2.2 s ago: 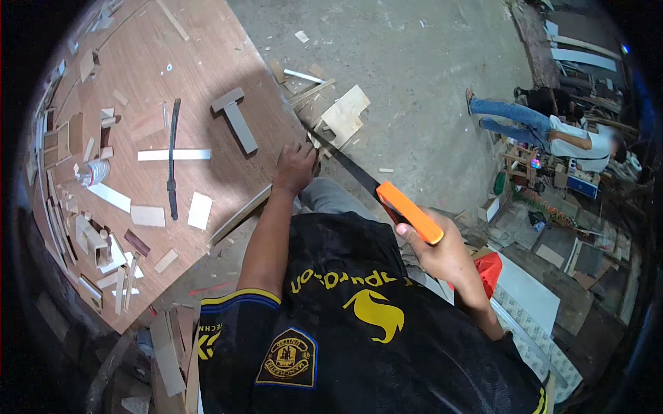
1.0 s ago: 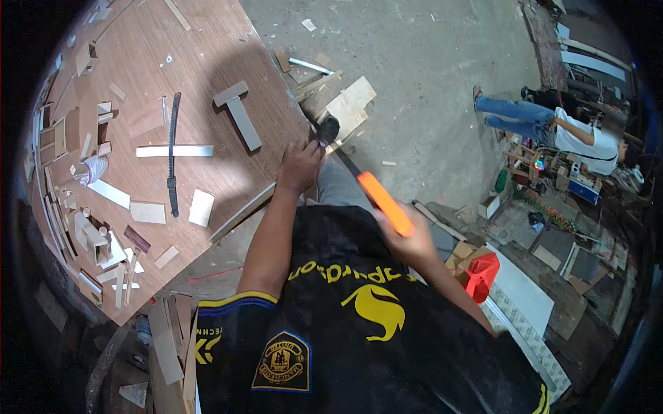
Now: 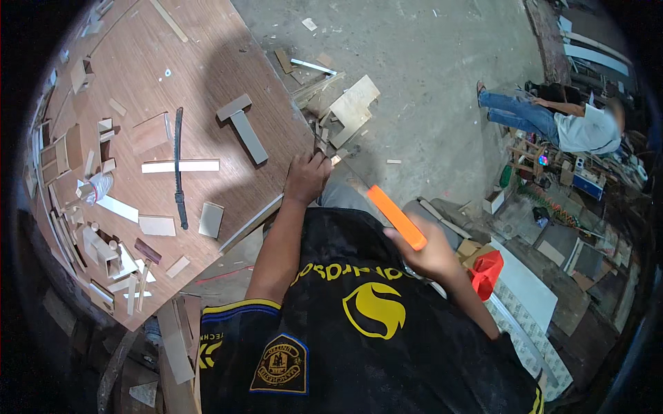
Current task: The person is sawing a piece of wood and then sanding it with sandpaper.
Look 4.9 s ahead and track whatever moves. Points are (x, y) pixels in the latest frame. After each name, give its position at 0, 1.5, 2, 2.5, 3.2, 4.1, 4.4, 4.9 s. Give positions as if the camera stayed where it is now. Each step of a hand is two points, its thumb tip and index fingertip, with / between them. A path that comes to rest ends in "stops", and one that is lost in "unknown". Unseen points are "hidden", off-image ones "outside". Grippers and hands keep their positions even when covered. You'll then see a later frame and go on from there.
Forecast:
hand saw with orange handle: (362, 182) (359, 168) (363, 181) (374, 190) (367, 186) (385, 203) (364, 184) (380, 197)
right hand: (391, 232)/(398, 225) (386, 213)/(392, 208) (398, 233)/(404, 224) (407, 242)/(413, 232) (401, 243)/(409, 233) (414, 259)/(421, 251) (396, 241)/(403, 232) (412, 252)/(420, 244)

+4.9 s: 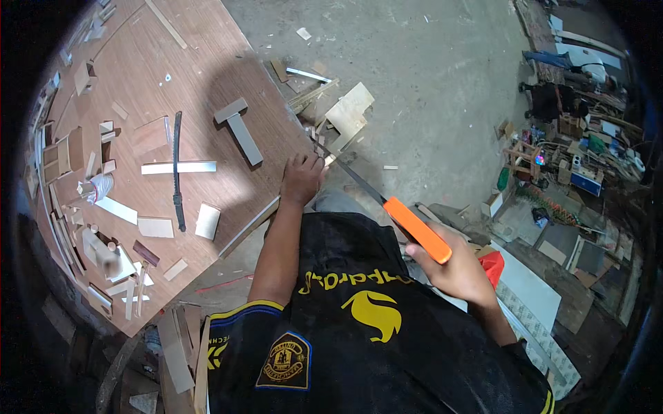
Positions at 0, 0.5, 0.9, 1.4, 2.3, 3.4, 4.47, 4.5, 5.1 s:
hand saw with orange handle: (371, 190) (366, 188) (409, 197) (417, 198) (452, 229) (466, 388) (359, 406) (341, 410) (203, 277)
long wooden strip with white face: (267, 210) (268, 209) (269, 210) (261, 207) (271, 304) (383, 369) (278, 389) (273, 389) (236, 398)
left hand: (324, 170)/(319, 162) (325, 169)/(320, 163) (327, 169)/(320, 160) (326, 166)/(320, 156) (239, 296)/(266, 257) (366, 361)/(366, 360) (285, 389)/(277, 377) (278, 389)/(270, 378) (217, 405)/(231, 388)
right hand: (405, 243)/(414, 236) (393, 238)/(399, 225) (438, 241)/(444, 234) (435, 229)/(440, 227) (497, 249)/(488, 227) (519, 311)/(527, 292) (438, 275)/(446, 274) (424, 275)/(434, 272) (301, 187)/(309, 177)

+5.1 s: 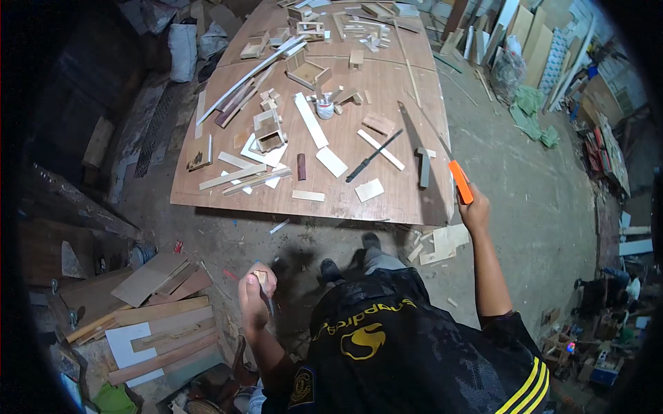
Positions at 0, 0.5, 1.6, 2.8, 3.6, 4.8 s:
hand saw with orange handle: (443, 148) (436, 107) (406, 107) stops
long wooden strip with white face: (265, 294) (279, 273) (278, 274) (267, 259) hidden hidden
dark red sandpaper: (301, 167) (301, 167) (301, 167) (248, 196) (206, 224) (255, 200)
left hand: (246, 271)/(270, 286) (248, 241)/(279, 249) (266, 233)/(263, 237) (241, 251)/(258, 243) (234, 230)/(238, 222) (259, 225)/(261, 226)
right hand: (459, 191)/(465, 189) (445, 147)/(446, 144) (348, 148)/(340, 141) (269, 204)/(249, 180) (235, 218)/(204, 210) (271, 218)/(253, 196)

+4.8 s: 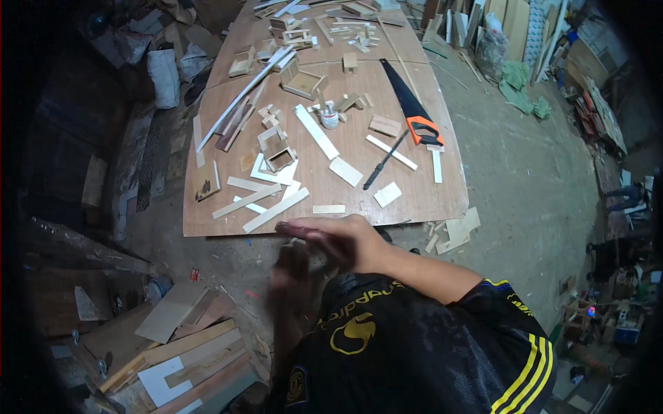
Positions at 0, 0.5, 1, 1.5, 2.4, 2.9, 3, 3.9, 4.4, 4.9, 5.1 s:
long wooden strip with white face: hidden (301, 255) (322, 237) (343, 220) (315, 193) (317, 185) (335, 182) stops
dark red sandpaper: (297, 231) (316, 219) (339, 190) (390, 156) (408, 143) (403, 176) (393, 180) (468, 264) (498, 274) (520, 200) (521, 181)
left hand: (296, 251)/(295, 250) (310, 232)/(305, 231) (342, 208)/(335, 210) (378, 173)/(368, 171) (375, 176)/(371, 169) (364, 164)/(364, 162) (386, 180)/(382, 174) (463, 257)/(471, 249) (495, 264)/(500, 258) (518, 192)/(516, 189) (517, 176)/(514, 171)
right hand: (315, 245)/(293, 227) (332, 221)/(314, 210) (359, 192)/(343, 181) (404, 155)/(390, 150) (417, 145)/(409, 143) (408, 177)/(407, 173) (397, 182)/(397, 174) (487, 265)/(482, 260) (511, 279)/(508, 273) (531, 202)/(529, 193) (532, 175)/(527, 173)

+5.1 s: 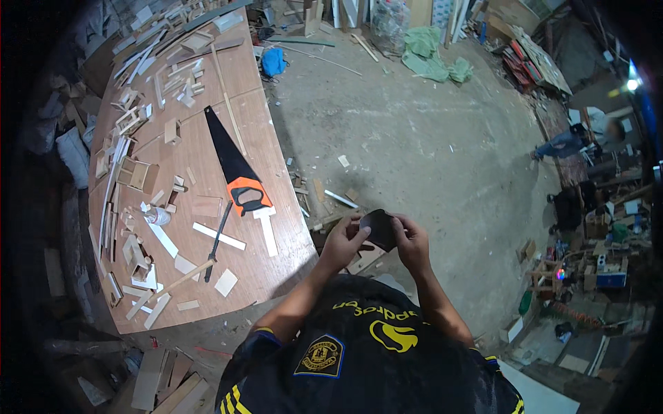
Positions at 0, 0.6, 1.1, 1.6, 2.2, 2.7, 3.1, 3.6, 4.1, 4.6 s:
dark red sandpaper: (379, 230) (388, 143) (428, 92) (373, 50) (290, 36) (251, 31) (232, 21) (202, 51) (198, 58) (201, 45)
small flat pale wood block: hidden hidden hidden (186, 100) (186, 100) (186, 100) (187, 116) (183, 76) (187, 54) (193, 32)
left hand: (365, 229)/(364, 219) (401, 151)/(378, 131) (433, 92)/(421, 91) (368, 49)/(361, 52) (276, 38)/(270, 44) (200, 116)/(193, 121) (198, 127)/(189, 135) (196, 88)/(198, 89) (201, 58)/(199, 61) (202, 45)/(196, 52)
right hand: (392, 221)/(386, 216) (386, 144)/(378, 138) (434, 89)/(427, 87) (379, 47)/(379, 41) (290, 30)/(288, 25) (252, 28)/(249, 26) (234, 19)/(231, 16) (203, 48)/(194, 51) (196, 55)/(191, 56) (201, 39)/(191, 46)

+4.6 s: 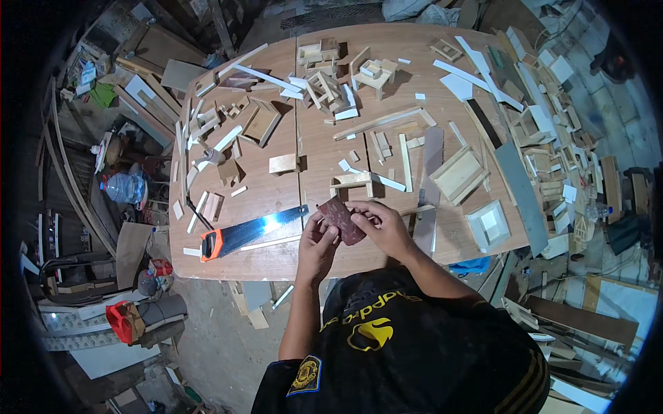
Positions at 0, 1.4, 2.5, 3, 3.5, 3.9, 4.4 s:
dark red sandpaper: (341, 220) (268, 404) (204, 402) (171, 390) (151, 359) (124, 311) (119, 255)
small flat pale wood block: (323, 219) outside (192, 406) (160, 393) (141, 358) (115, 309) (109, 254)
left hand: (332, 225)/(332, 213) (258, 409)/(257, 393) (202, 402)/(199, 398) (172, 389)/(170, 384) (150, 359)/(152, 353) (124, 312)/(125, 305) (119, 253)/(122, 248)
right hand: (353, 220)/(351, 201) (291, 410)/(264, 406) (202, 411)/(188, 403) (172, 393)/(168, 386) (151, 361)/(149, 353) (125, 316)/(123, 307) (116, 260)/(121, 254)

